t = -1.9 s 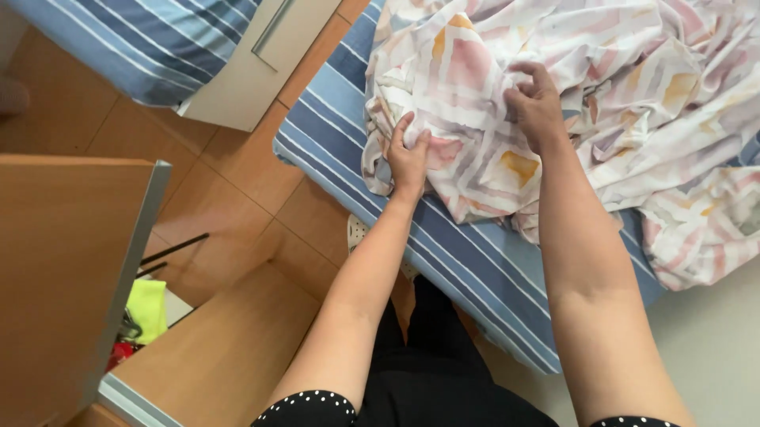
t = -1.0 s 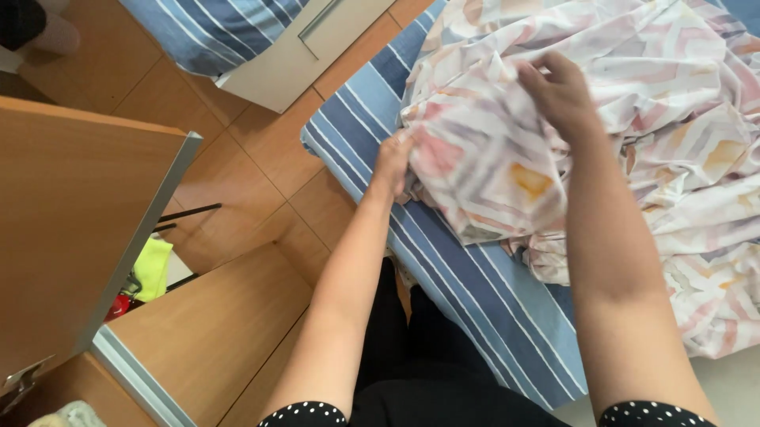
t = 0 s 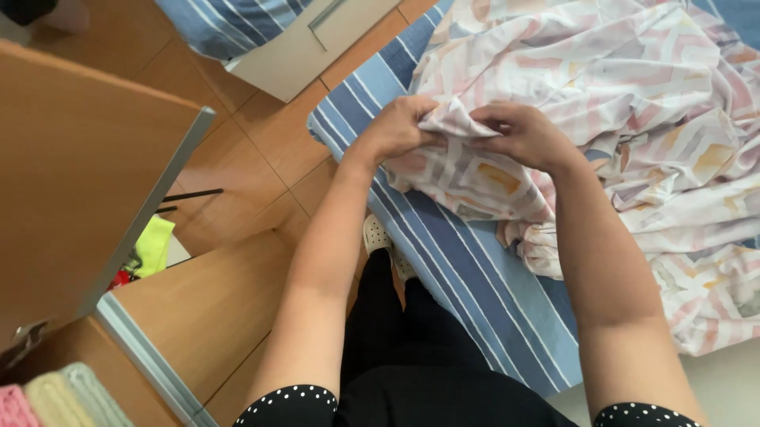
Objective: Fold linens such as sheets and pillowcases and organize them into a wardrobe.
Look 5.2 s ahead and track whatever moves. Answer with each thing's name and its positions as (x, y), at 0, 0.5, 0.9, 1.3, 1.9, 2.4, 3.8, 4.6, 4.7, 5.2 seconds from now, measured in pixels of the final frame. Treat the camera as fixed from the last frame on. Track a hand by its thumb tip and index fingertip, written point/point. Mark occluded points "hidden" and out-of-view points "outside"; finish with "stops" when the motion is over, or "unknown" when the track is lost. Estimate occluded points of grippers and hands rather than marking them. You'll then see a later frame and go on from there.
folded pastel diamond-print pillowcase: (465, 160) (380, 158) (355, 188) (254, 420) outside outside outside outside outside hidden
pastel diamond-print pillowcase with flap: (576, 65) (576, 65) (576, 65) (576, 65) (576, 65) (576, 65) (576, 65) (576, 65) (576, 65) (598, 19)
left hand: (442, 149)/(449, 103) (350, 179)/(338, 156) (286, 224)/(265, 195) outside outside outside outside (480, 213)/(476, 191) (506, 180)/(504, 161) (522, 116)/(518, 99)
right hand: (476, 155)/(466, 131) (460, 164)/(460, 147) (416, 176)/(405, 154) (351, 347)/(321, 317) outside outside outside (485, 210)/(483, 188) (512, 188)/(516, 165) (584, 186)/(594, 165)

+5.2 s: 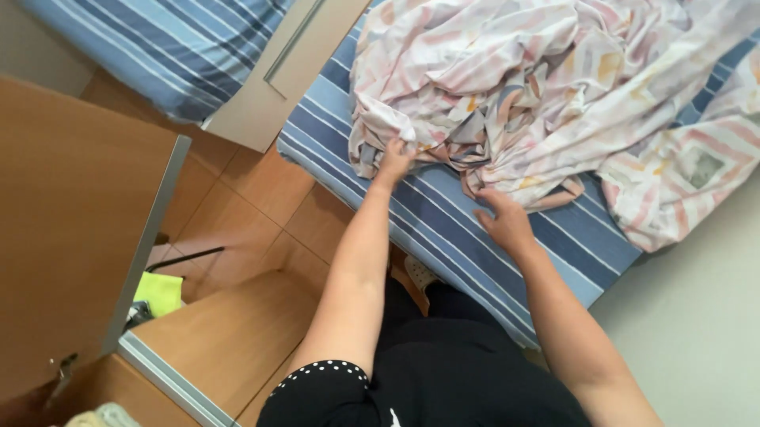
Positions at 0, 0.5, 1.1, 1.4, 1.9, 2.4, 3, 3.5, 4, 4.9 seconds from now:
pastel diamond-print pillowcase with flap: (433, 71) (481, 85) (506, 125) (512, 141) (503, 140) (490, 139) (482, 157) (478, 164) (476, 166) (471, 179)
left hand: (416, 155)/(409, 141) (432, 151)/(434, 136) (414, 122)/(416, 120) (410, 166)/(414, 155) (466, 172)/(473, 151) (447, 167)/(466, 146) (453, 172)/(461, 161) (460, 184)/(456, 160) (450, 170)/(449, 155) (460, 173)/(462, 147)
right hand: (473, 210)/(476, 190) (476, 143)/(481, 140) (555, 156)/(552, 141) (551, 162)/(554, 140) (486, 187)/(488, 155) (480, 175)/(482, 149) (484, 177)/(485, 152) (486, 172)/(483, 154) (491, 167)/(484, 150) (482, 157)/(486, 141)

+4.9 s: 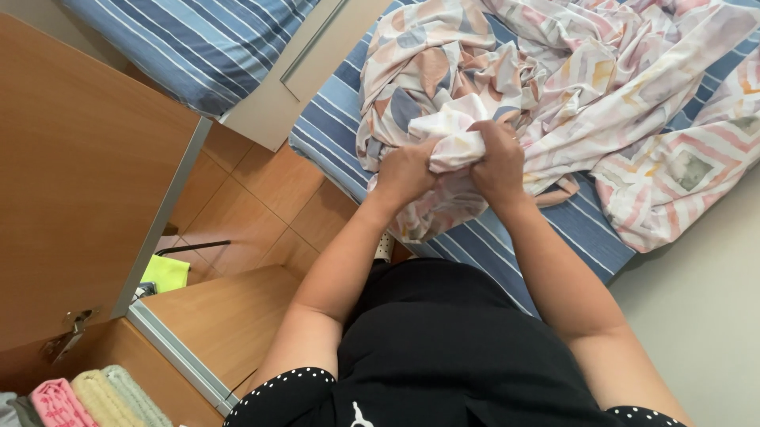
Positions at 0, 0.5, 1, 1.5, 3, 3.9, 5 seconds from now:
pastel diamond-print pillowcase with flap: (451, 160) (445, 161) (442, 173) (443, 165) (434, 151) (436, 139) (435, 142)
left hand: (444, 161)/(447, 138) (446, 160)/(445, 135) (437, 151)/(433, 132) (422, 147)/(427, 134) (437, 167)/(436, 143) (413, 158)/(406, 134) (431, 177)/(422, 149)
right hand: (465, 147)/(467, 132) (463, 149)/(462, 135) (457, 151)/(460, 131) (451, 163)/(453, 142) (483, 124)/(482, 131) (553, 73)/(565, 75) (492, 100)/(528, 30)

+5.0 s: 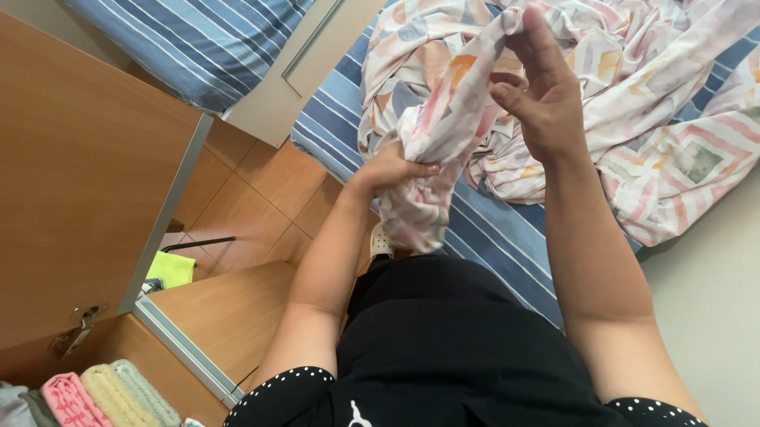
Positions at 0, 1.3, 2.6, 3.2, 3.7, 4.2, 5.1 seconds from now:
pastel diamond-print pillowcase with flap: (437, 136) (450, 115) (444, 131) (458, 137) (470, 149) outside (541, 105)
left hand: (433, 172)/(424, 144) (352, 125)/(353, 117) (321, 106)/(316, 82) (296, 113)/(291, 121) (336, 100)/(343, 93) outside (410, 135)/(424, 117)
right hand: (494, 92)/(531, 19) (625, 36)/(612, 49) (550, 134)/(554, 126) (596, 131)/(591, 116) (582, 171)/(574, 169) outside (635, 239)/(638, 229)

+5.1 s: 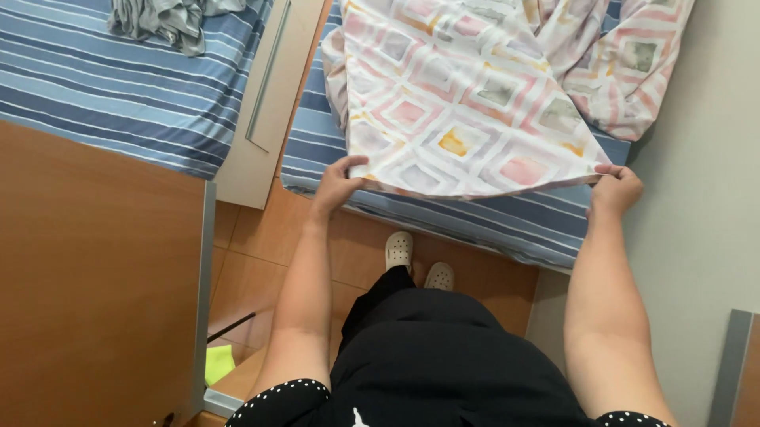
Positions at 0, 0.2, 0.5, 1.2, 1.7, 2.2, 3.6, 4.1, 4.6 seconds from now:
pastel diamond-print pillowcase with flap: (457, 107) (457, 105) (442, 89) (487, 144) (544, 97) (474, 32) (423, 141) (427, 155) (432, 156)
left hand: (361, 181)/(365, 161) (399, 197)/(413, 157) (439, 183)/(455, 153) (346, 123)/(349, 115) outside outside (306, 123)/(307, 117) (295, 139)/(284, 131) (312, 140)/(300, 131)
right hand: (600, 177)/(597, 168) (504, 184)/(524, 156) (458, 177)/(457, 153) (696, 175)/(707, 169) outside outside (527, 227)/(529, 230) (525, 246)/(534, 250) (447, 189)/(463, 171)

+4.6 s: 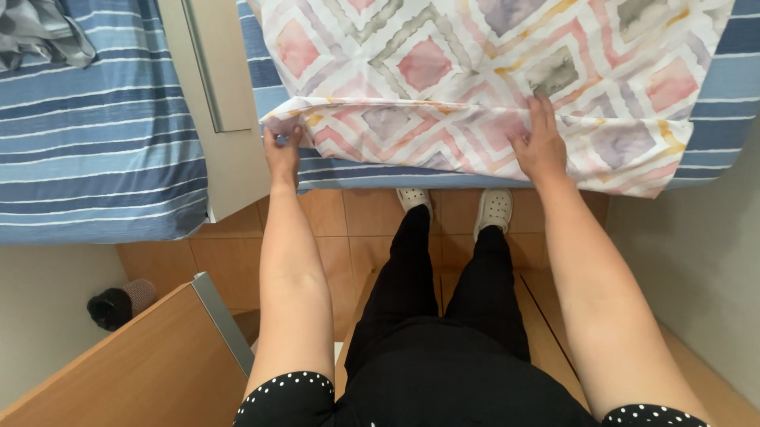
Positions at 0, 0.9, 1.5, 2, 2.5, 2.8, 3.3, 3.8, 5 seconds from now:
pastel diamond-print pillowcase with flap: (475, 89) (487, 93) (483, 94) (456, 101) (440, 104) (432, 117) (439, 105) (434, 111) (474, 113)
left hand: (300, 128)/(279, 120) (293, 140)/(291, 144) (301, 126)/(285, 112) (269, 117)/(267, 115) (320, 81)/(322, 37) (379, 44)/outside (281, 32)/(292, 32) (260, 124)/(259, 109) (300, 95)/(290, 89)
right hand: (513, 134)/(533, 98) (544, 159)/(557, 146) (580, 184)/(591, 143) (631, 182)/(630, 169) (612, 102)/(628, 62) (596, 82)/(606, 26) (628, 95)/(621, 96) (599, 153)/(597, 148) (640, 133)/(659, 124)

